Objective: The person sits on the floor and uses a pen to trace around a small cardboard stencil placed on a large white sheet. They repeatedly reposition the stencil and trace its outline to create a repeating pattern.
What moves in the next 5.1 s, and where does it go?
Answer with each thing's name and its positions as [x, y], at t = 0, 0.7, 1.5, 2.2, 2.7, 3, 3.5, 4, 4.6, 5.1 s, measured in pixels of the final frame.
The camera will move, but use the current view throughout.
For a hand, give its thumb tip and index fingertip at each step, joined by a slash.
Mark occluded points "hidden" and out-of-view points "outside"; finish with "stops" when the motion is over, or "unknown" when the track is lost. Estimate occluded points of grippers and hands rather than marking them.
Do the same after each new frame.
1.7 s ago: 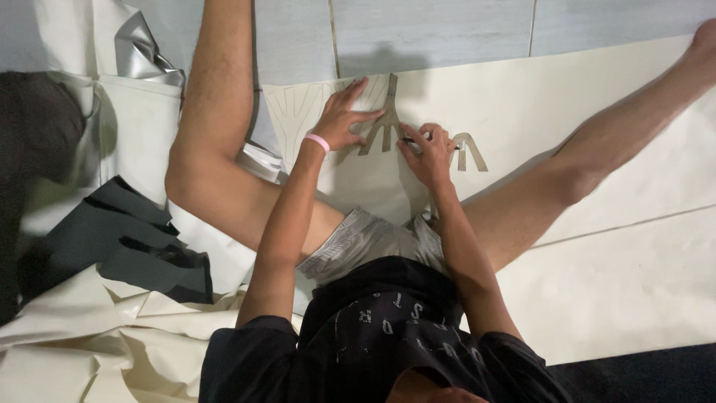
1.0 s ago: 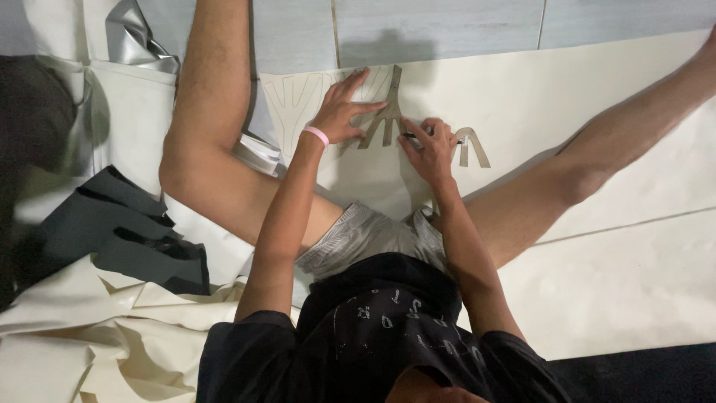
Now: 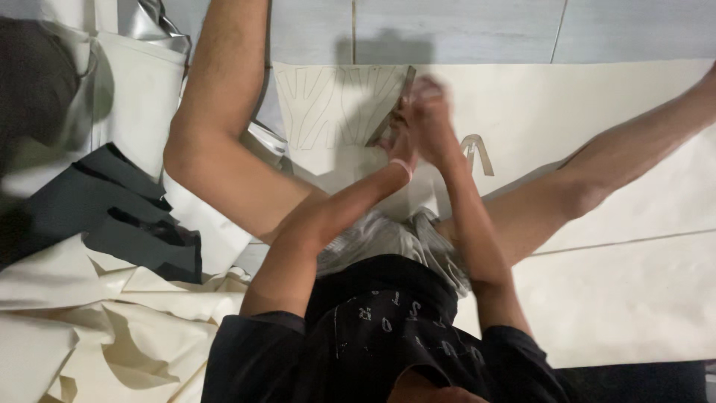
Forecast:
three-pronged cardboard stencil with long stem: [399, 109] [400, 108] [403, 108] [405, 105] [406, 103] [405, 104] [406, 102] [408, 104] [406, 104] [367, 101]
black pen: [421, 95] [385, 132] [432, 71] [426, 155] [396, 155] [415, 125] [412, 156] [422, 133] [432, 151] [506, 127]
left hand: [379, 135]/[406, 112] [378, 139]/[407, 118] [390, 129]/[406, 118] [370, 140]/[403, 121] [371, 140]/[403, 118] [379, 129]/[403, 111] [372, 139]/[399, 124] [375, 133]/[399, 127] [375, 125]/[408, 123] [363, 107]/[377, 89]
right hand: [406, 106]/[405, 103] [386, 148]/[374, 146] [432, 76]/[428, 71] [424, 159]/[420, 152] [396, 162]/[390, 151] [414, 130]/[410, 128] [409, 162]/[406, 153] [425, 137]/[418, 133] [431, 155]/[428, 145] [488, 137]/[504, 132]

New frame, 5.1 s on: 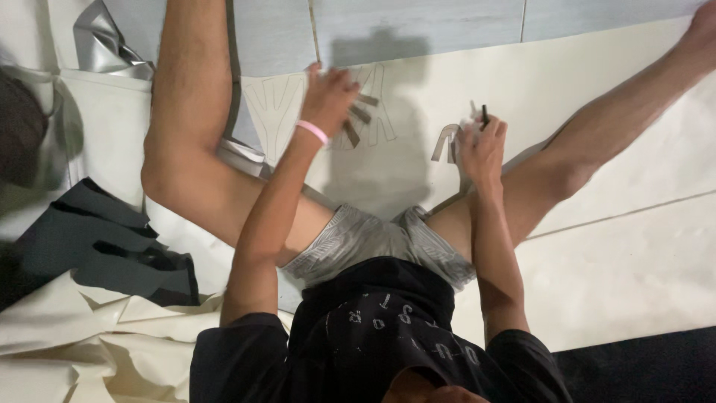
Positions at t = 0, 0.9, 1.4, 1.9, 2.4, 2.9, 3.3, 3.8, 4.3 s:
three-pronged cardboard stencil with long stem: [345, 103] [405, 103] [402, 99] [400, 99] [401, 98] [401, 98] [401, 98] [404, 97] [408, 102]
small arch-shaped cardboard stencil: [452, 141] [389, 200] stops
black pen: [484, 118] [441, 127] [439, 125] [437, 126] [437, 125] [437, 125] [470, 94] [397, 123] [398, 65]
left hand: [342, 110]/[354, 90] [386, 128]/[380, 96] [391, 130]/[387, 90] [392, 130]/[387, 90] [392, 128]/[387, 89] [391, 136]/[387, 89] [411, 117]/[413, 91] [409, 132]/[420, 109] [394, 135]/[411, 105]
right hand: [468, 129]/[483, 122] [408, 142]/[425, 104] [401, 140]/[418, 99] [399, 140]/[416, 101] [399, 139]/[417, 99] [401, 138]/[417, 98] [449, 93]/[464, 75] [399, 130]/[393, 131] [402, 80]/[398, 78]

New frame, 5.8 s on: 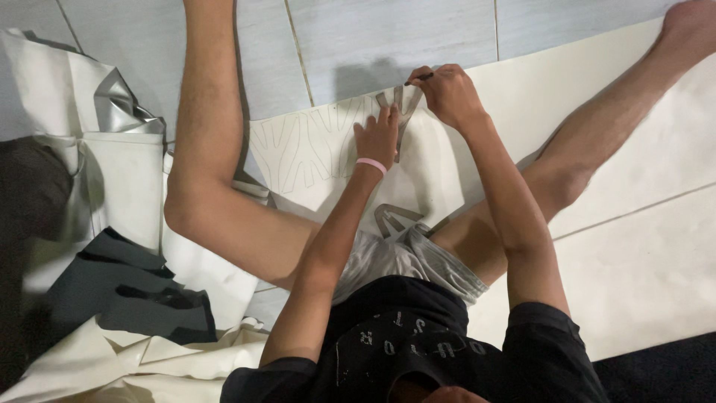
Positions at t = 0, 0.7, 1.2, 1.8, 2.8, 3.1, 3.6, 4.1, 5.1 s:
three-pronged cardboard stencil with long stem: [401, 121] [401, 121] [400, 122] [402, 118] [388, 133] [369, 140] [426, 126] [420, 124] [419, 119]
black pen: [421, 78] [436, 73] [439, 90] [412, 165] [450, 160] [499, 158] [457, 150] [452, 142] [451, 141]
left hand: [396, 152]/[393, 103] [395, 152]/[392, 103] [395, 152]/[393, 104] [396, 148]/[396, 100] [387, 137]/[392, 135] [386, 142]/[383, 131] [400, 156]/[405, 118] [395, 154]/[411, 124] [391, 159]/[411, 123]
right hand: [418, 81]/[417, 83] [431, 74]/[430, 75] [436, 93]/[433, 88] [412, 174]/[409, 166] [452, 163]/[443, 153] [489, 154]/[478, 154] [440, 165]/[448, 139] [436, 157]/[436, 136] [434, 152]/[434, 132]

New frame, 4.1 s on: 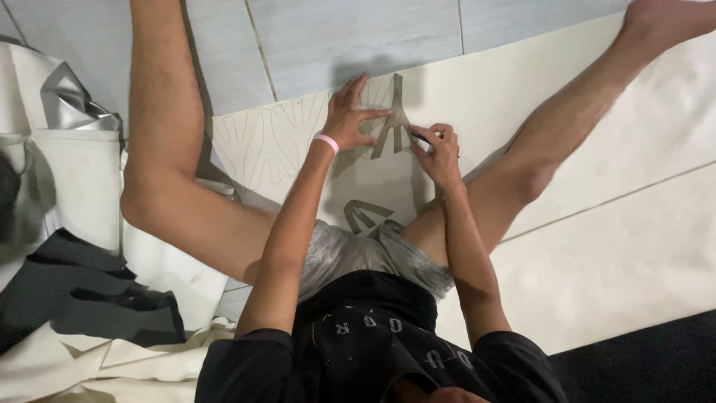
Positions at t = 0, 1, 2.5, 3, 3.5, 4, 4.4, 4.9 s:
black pen: [430, 133] [428, 133] [379, 142] [410, 66] [416, 68] [424, 76] [435, 146] [388, 166]
left hand: [373, 146]/[388, 116] [369, 151]/[389, 114] [396, 155]/[408, 128] [406, 128]/[406, 111] [398, 130]/[407, 117] [390, 132]/[404, 131] [379, 135]/[404, 131] [373, 143]/[395, 105]
right hand: [414, 149]/[414, 127] [411, 143]/[411, 123] [381, 151]/[386, 151] [409, 69]/[409, 70] [413, 68]/[412, 68] [424, 76]/[419, 75] [433, 148]/[432, 140] [386, 173]/[382, 163]

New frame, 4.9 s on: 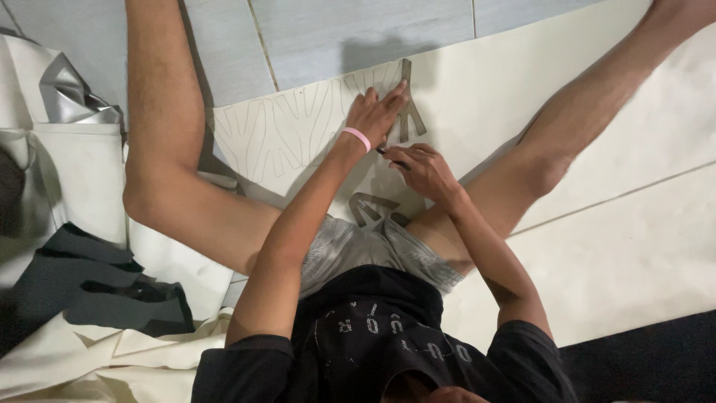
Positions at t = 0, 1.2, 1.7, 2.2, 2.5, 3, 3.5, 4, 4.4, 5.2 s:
three-pronged cardboard stencil with long stem: [404, 101] [403, 99] [405, 101] [400, 102] [392, 99] [372, 119] [464, 128] [450, 98] [446, 74] [442, 76]
black pen: [394, 160] [427, 147] [430, 118] [433, 141] [446, 137] [563, 172] [510, 140] [482, 124] [479, 104] [476, 102]
left hand: [378, 135]/[401, 96] [377, 138]/[401, 122] [376, 142]/[404, 120] [372, 126]/[408, 119] [374, 118]/[400, 106] [379, 112]/[369, 108] [419, 135]/[411, 116] [432, 120]/[427, 90] [432, 107]/[428, 69] [432, 106]/[425, 69]
right hand: [391, 167]/[387, 156] [424, 149]/[419, 143] [431, 123]/[425, 116] [433, 144]/[427, 142] [447, 138]/[440, 132] [566, 172]/[551, 165] [490, 151]/[505, 132] [442, 137]/[459, 101] [441, 119]/[454, 81] [437, 119]/[450, 82]

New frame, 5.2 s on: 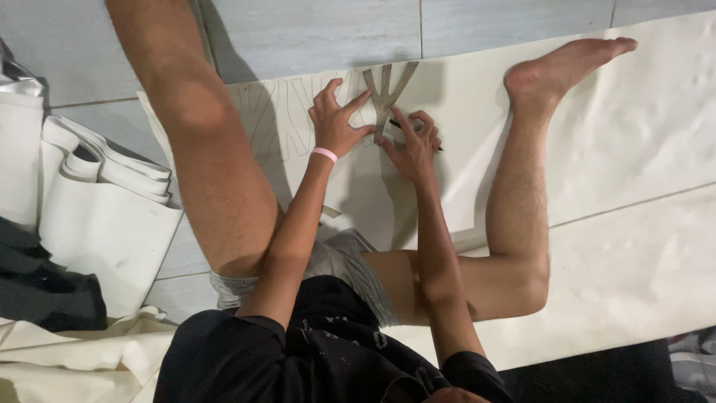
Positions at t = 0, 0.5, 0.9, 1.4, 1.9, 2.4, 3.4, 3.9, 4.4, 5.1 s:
three-pronged cardboard stencil with long stem: [383, 104] [388, 104] [387, 102] [390, 104] [401, 107] [399, 109] [399, 108] [397, 113] [396, 112] [390, 113]
black pen: [416, 134] [420, 135] [419, 134] [423, 134] [396, 129] [401, 96] [411, 101] [416, 70] [420, 103] [434, 71]
left hand: [375, 132]/[370, 96] [380, 130]/[376, 95] [379, 131]/[377, 94] [384, 128]/[381, 103] [403, 137]/[409, 111] [407, 139]/[418, 109] [394, 141]/[392, 107] [390, 142]/[398, 98] [390, 143]/[395, 95] [383, 137]/[403, 97]
right hand: [381, 145]/[394, 111] [386, 144]/[399, 109] [385, 143]/[398, 108] [399, 135]/[410, 108] [407, 146]/[399, 143] [400, 111]/[398, 105] [411, 105]/[403, 98] [413, 70]/[412, 73] [407, 104]/[405, 104] [433, 71]/[430, 71]

